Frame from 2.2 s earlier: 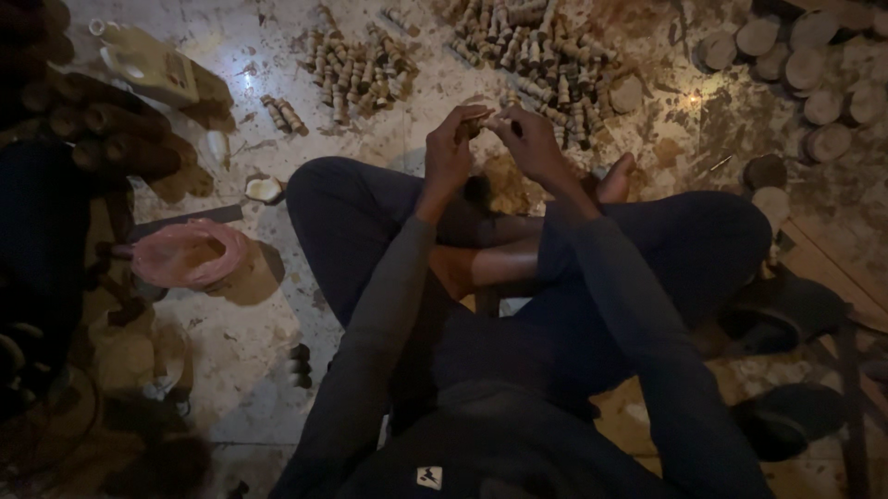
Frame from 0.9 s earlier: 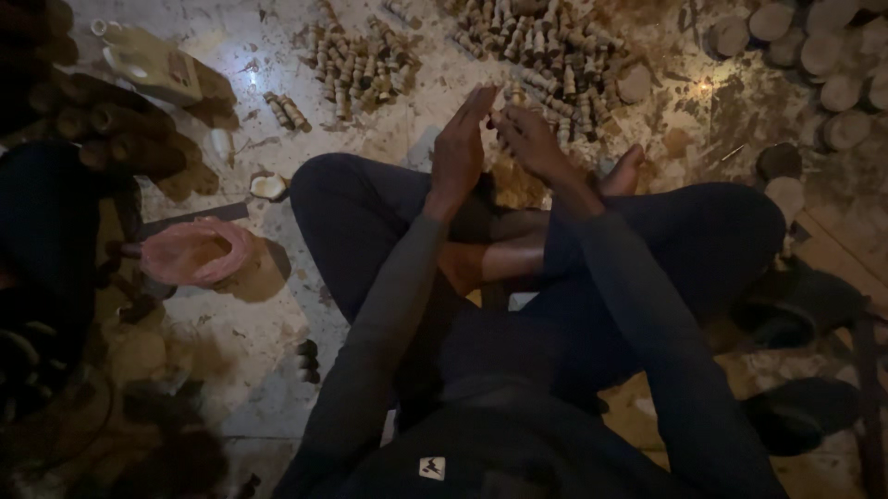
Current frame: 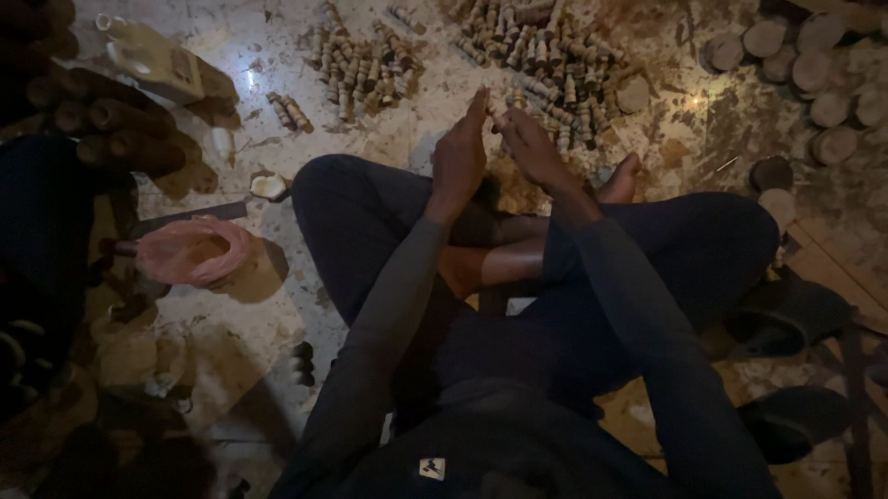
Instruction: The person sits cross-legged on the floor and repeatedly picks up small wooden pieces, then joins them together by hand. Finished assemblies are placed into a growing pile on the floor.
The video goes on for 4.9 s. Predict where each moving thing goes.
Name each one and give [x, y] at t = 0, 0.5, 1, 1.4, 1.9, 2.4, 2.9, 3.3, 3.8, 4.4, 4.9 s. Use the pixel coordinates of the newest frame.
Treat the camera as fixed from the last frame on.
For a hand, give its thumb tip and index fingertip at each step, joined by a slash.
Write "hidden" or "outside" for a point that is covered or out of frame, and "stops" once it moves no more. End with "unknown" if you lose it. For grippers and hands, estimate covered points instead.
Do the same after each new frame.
small turned wooden piece: [498, 115] [495, 122] [495, 123] [500, 118] [501, 115] [510, 111] [506, 115] [510, 113] [512, 111] [516, 91] [497, 112]
left hand: [480, 127]/[484, 88] [479, 126]/[481, 86] [477, 123]/[483, 95] [477, 113]/[484, 87] [477, 111]/[487, 89] [474, 125]/[493, 95] [477, 127]/[493, 97] [477, 128]/[495, 97] [474, 133]/[493, 98] [466, 132]/[473, 107] [471, 111]/[482, 87]
right hand: [498, 115]/[499, 133] [493, 121]/[497, 130] [494, 126]/[502, 104] [499, 121]/[503, 115] [499, 119]/[505, 111] [503, 112]/[510, 114] [501, 117]/[507, 112] [504, 115]/[508, 103] [508, 111]/[509, 101] [518, 97]/[520, 85] [500, 117]/[502, 104]

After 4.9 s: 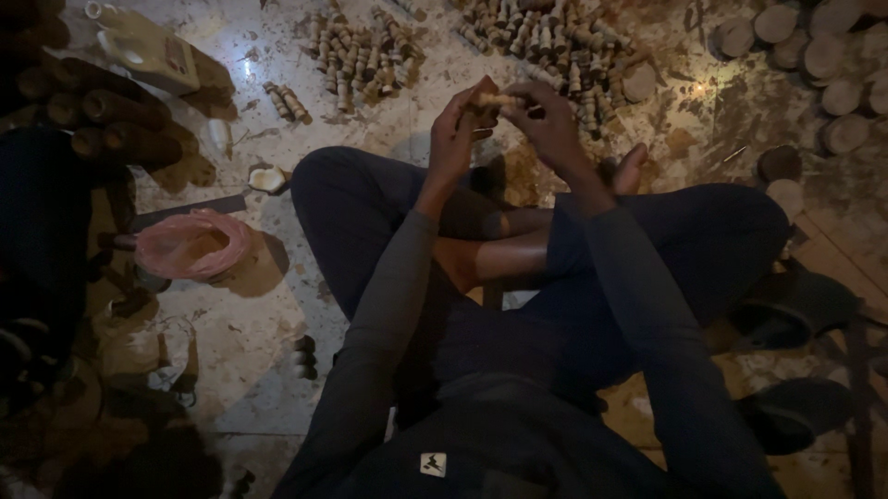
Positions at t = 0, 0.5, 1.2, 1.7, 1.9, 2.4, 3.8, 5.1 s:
left hand: [473, 100]/[484, 76] [471, 104]/[480, 82] [471, 108]/[488, 83] [468, 100]/[475, 76] [472, 102]/[477, 75] [474, 119]/[485, 84] [482, 123]/[499, 95] [483, 117]/[498, 85]
right hand: [502, 106]/[505, 93] [506, 103]/[507, 97] [498, 109]/[503, 115] [505, 95]/[508, 83] [503, 101]/[506, 86] [498, 111]/[504, 94] [505, 120]/[509, 106] [495, 111]/[494, 88]

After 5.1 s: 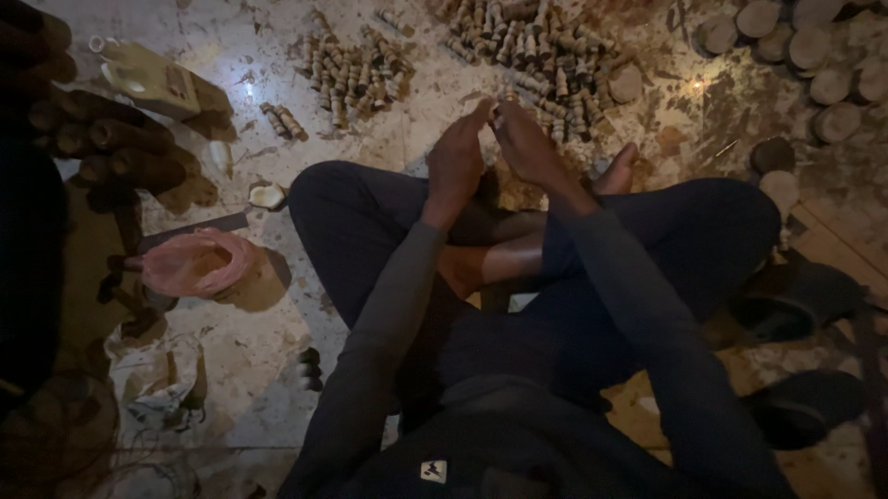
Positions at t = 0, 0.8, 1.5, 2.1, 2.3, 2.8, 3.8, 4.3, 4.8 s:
reddish-brown sandpaper piece: [487, 107] [472, 106] [483, 111] [484, 112] [479, 113] [475, 114] [469, 107] [466, 112] [468, 102]
left hand: [476, 125]/[488, 93] [462, 112]/[469, 83] [475, 126]/[483, 100] [477, 124]/[482, 101] [478, 120]/[482, 98] [466, 130]/[472, 98] [470, 125]/[473, 94] [462, 120]/[460, 98] [462, 110]/[461, 85]
right hand: [487, 118]/[485, 97] [493, 111]/[486, 104] [506, 116]/[504, 107] [500, 116]/[496, 112] [496, 120]/[496, 115] [506, 110]/[497, 94] [493, 115]/[508, 104] [500, 109]/[502, 104] [485, 124]/[486, 108]

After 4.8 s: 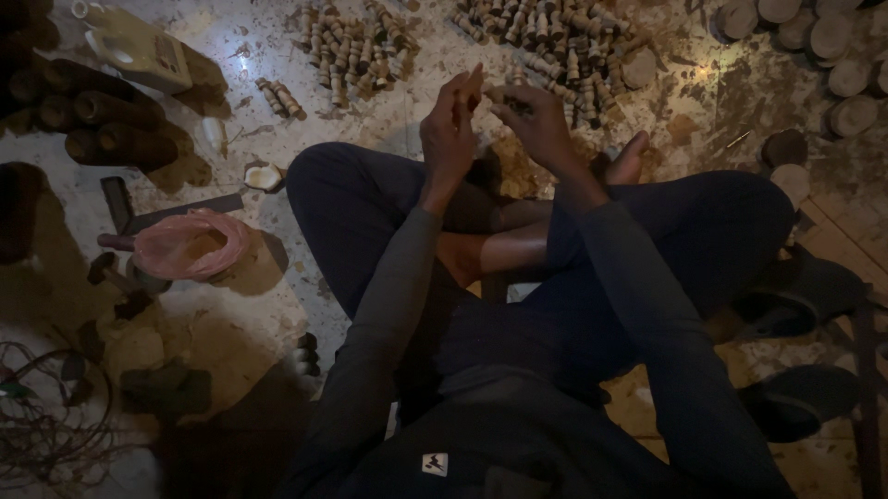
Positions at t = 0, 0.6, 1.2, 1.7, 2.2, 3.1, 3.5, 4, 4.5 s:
left hand: [467, 91]/[467, 65] [479, 106]/[485, 73] [479, 105]/[487, 76] [480, 103]/[490, 71] [455, 102]/[459, 73] [463, 95]/[476, 68] [467, 95]/[480, 72] [462, 93]/[471, 68] [460, 89]/[468, 72]
right hand: [490, 107]/[491, 90] [497, 99]/[503, 108] [488, 108]/[496, 118] [499, 90]/[492, 91] [489, 101]/[477, 85] [488, 109]/[496, 102] [490, 115]/[496, 119] [489, 111]/[497, 111] [490, 113]/[502, 113]

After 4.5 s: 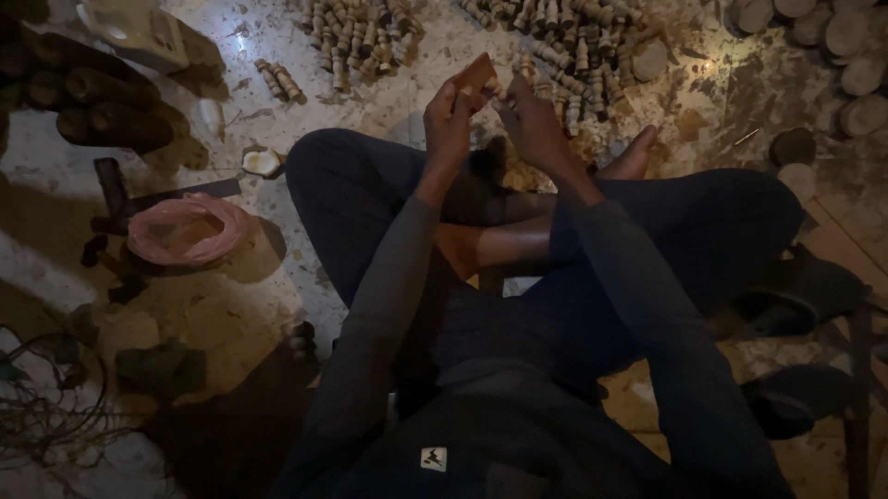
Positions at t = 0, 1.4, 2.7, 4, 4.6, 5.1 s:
left hand: [465, 76]/[474, 60] [470, 79]/[471, 60] [468, 84]/[483, 60] [467, 84]/[471, 60] [474, 111]/[496, 73] [472, 106]/[486, 73]
right hand: [495, 103]/[507, 103] [498, 104]/[508, 109] [499, 100]/[503, 99] [491, 103]/[491, 88] [507, 102]/[508, 95] [505, 103]/[507, 89]

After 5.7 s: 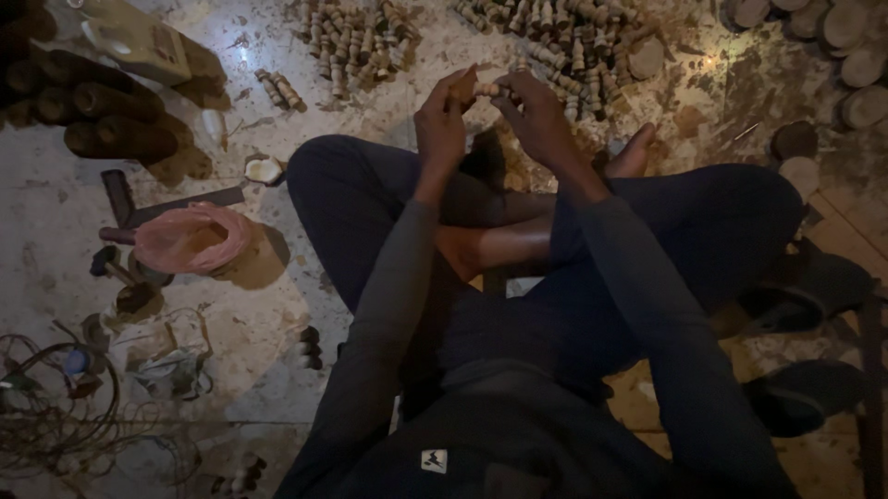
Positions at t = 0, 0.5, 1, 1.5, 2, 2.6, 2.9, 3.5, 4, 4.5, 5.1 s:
small turned wooden piece: [490, 90] [496, 87] [492, 90] [487, 92] [495, 87] [503, 82] [512, 82] [510, 89] [501, 93] [497, 93] [489, 90]
reddish-brown sandpaper piece: [466, 83] [470, 78] [471, 78] [470, 80] [468, 78] [485, 83] [494, 89] [488, 92] [479, 100] [483, 101] [483, 80]
left hand: [457, 89]/[463, 66] [459, 80]/[468, 62] [461, 85]/[474, 65] [460, 82]/[473, 62] [458, 78]/[463, 55] [474, 110]/[487, 77] [482, 108]/[499, 79] [470, 115]/[494, 81] [471, 118]/[487, 85] [481, 104]/[492, 79] [478, 84]/[491, 61]
right hand: [495, 97]/[496, 89] [496, 96]/[499, 86] [493, 95]/[496, 105] [494, 100]/[498, 95] [495, 95]/[503, 94] [506, 81]/[506, 82] [514, 76]/[510, 81] [510, 93]/[512, 78] [503, 103]/[513, 91] [508, 94]/[513, 82] [508, 94]/[505, 79]

